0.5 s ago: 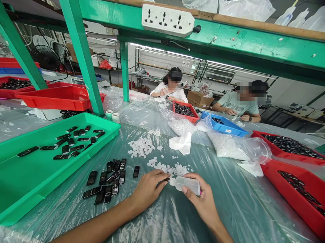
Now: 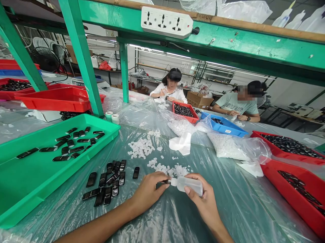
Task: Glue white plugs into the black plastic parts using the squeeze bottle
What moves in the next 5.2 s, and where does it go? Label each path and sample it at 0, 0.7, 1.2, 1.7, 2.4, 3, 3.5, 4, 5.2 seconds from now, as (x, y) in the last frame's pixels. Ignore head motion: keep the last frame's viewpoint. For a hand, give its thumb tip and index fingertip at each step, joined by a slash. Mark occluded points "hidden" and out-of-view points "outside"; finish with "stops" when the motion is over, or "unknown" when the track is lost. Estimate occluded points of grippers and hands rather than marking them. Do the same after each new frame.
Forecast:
translucent squeeze bottle: (188, 185) (193, 184) (190, 186) (189, 185) (190, 186) (205, 171) (208, 175) stops
black plastic part: (163, 182) (163, 180) (163, 183) (165, 181) (165, 183) (165, 181) (166, 193) stops
left hand: (169, 183)/(176, 178) (171, 182)/(175, 177) (169, 183)/(177, 178) (171, 188)/(176, 175) (170, 185)/(176, 173) (171, 186)/(176, 179) (175, 203)/(175, 199) (172, 195)/(174, 194) (170, 192)/(175, 194)
right hand: (185, 186)/(186, 181) (191, 184)/(188, 180) (186, 188)/(186, 182) (185, 190)/(186, 179) (184, 191)/(186, 181) (203, 175)/(199, 166) (205, 176)/(208, 171) unknown

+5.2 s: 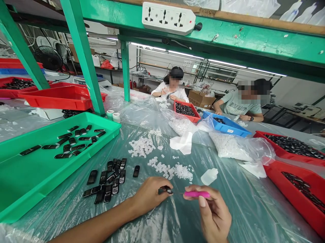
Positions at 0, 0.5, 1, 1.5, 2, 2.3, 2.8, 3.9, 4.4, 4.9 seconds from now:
pink-handled pick tool: (197, 194) (195, 200) (193, 213) (195, 195) (196, 199) (195, 206) (195, 212) (208, 184) hidden hidden
black plastic part: (166, 190) (165, 189) (165, 187) (165, 190) (165, 187) (165, 186) (165, 186) (164, 177) (161, 170) (164, 173)
left hand: (170, 192)/(175, 193) (172, 192)/(175, 191) (171, 191)/(175, 190) (168, 191)/(176, 192) (174, 192)/(176, 190) (173, 190)/(175, 188) (173, 190)/(175, 187) (170, 182)/(169, 184) (169, 172)/(169, 175) (170, 177)/(170, 181)
right hand: (202, 197)/(197, 193) (201, 203)/(195, 196) (196, 215)/(190, 206) (201, 199)/(196, 191) (203, 204)/(197, 195) (201, 212)/(195, 202) (200, 218)/(193, 207) (209, 183)/(206, 178) (189, 182)/(193, 187) (173, 180)/(169, 179)

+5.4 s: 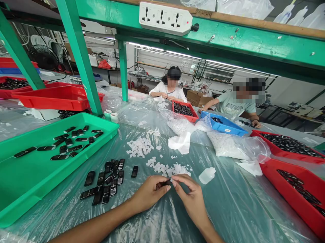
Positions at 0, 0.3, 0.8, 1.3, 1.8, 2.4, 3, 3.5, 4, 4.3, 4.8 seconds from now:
black plastic part: (166, 183) (165, 184) (166, 180) (162, 177) (164, 180) (164, 182) (166, 189) (168, 197) (168, 196) (171, 193) (171, 194)
small white plug: hidden hidden hidden hidden hidden hidden (176, 189) (177, 197) (177, 197) (176, 188) (177, 188)
left hand: (171, 185)/(169, 192) (172, 186)/(170, 194) (171, 183)/(168, 194) (170, 179)/(170, 186) (171, 182)/(170, 189) (173, 184)/(172, 191) (175, 191)/(171, 200) (177, 202)/(169, 209) (178, 201)/(171, 210) (174, 185)/(178, 202) (176, 189)/(180, 201)
right hand: (175, 182)/(172, 179) (174, 184)/(171, 177) (174, 185)/(170, 174) (184, 176)/(180, 175) (184, 176)/(179, 176) (182, 176)/(180, 179) (179, 188)/(178, 190) (180, 198)/(178, 196) (177, 197)/(177, 194) (177, 186)/(176, 188) (177, 184)/(176, 190)

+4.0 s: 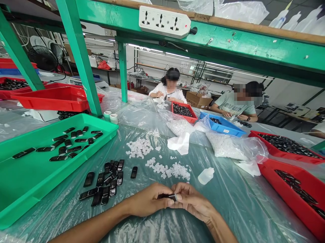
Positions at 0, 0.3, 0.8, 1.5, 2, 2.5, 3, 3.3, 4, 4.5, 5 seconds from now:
small white plug: (176, 197) (176, 188) (176, 188) hidden hidden hidden hidden hidden hidden hidden hidden
left hand: (177, 201)/(171, 210) (173, 185)/(177, 202) (175, 189)/(180, 201) (129, 138)/(131, 134) (111, 175)/(113, 157) (119, 165)/(126, 157) (124, 180)/(120, 180) (127, 189)/(130, 180) (126, 177)/(129, 173) (126, 177)/(133, 168) (174, 186)/(176, 175)
right hand: (177, 197)/(177, 194) (177, 186)/(176, 188) (176, 185)/(176, 190) (181, 180)/(179, 186) (177, 183)/(177, 191) (176, 184)/(177, 192) (175, 185)/(175, 192) (176, 185)/(175, 193) (176, 185)/(175, 193) (176, 185)/(175, 193) (181, 182)/(178, 179)

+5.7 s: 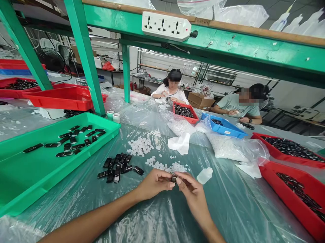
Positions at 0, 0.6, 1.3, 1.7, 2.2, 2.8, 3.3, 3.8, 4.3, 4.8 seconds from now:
translucent squeeze bottle: (205, 176) (205, 176) (195, 171) (194, 170) (187, 177) (188, 181) (188, 185) (187, 184) (189, 184) (190, 183)
black plastic part: (174, 180) (167, 182) (167, 182) (166, 180) (165, 177) (165, 180) (166, 182) stops
left hand: (176, 185)/(179, 185) (171, 186)/(176, 182) (172, 188)/(174, 182) (171, 186)/(171, 181) (169, 180)/(171, 176) (169, 184)/(172, 179) (170, 186)/(173, 182) (170, 185)/(173, 184) (170, 189)/(169, 185) (170, 186)/(172, 185)
right hand: (180, 178)/(176, 173) (213, 180)/(208, 168) (193, 174)/(190, 163) (198, 171)/(190, 168) (192, 171)/(186, 172) (185, 178)/(186, 177) (184, 183)/(186, 181) (184, 181)/(186, 181) stops

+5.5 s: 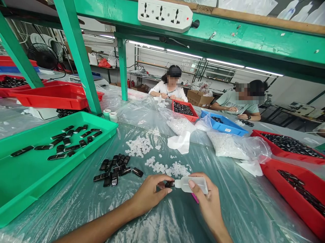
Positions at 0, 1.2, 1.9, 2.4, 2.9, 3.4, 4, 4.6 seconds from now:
left hand: (172, 189)/(177, 181) (171, 189)/(176, 187) (171, 188)/(175, 183) (171, 189)/(174, 184) (171, 189)/(173, 185) (172, 188)/(173, 184) (171, 189)/(172, 186) (171, 191)/(171, 188)
right hand: (190, 181)/(190, 181) (187, 187)/(190, 184) (188, 184)/(188, 182) (187, 185)/(188, 183) (190, 182)/(189, 184) (191, 180)/(189, 182) (186, 188)/(189, 185) (185, 190)/(188, 187)

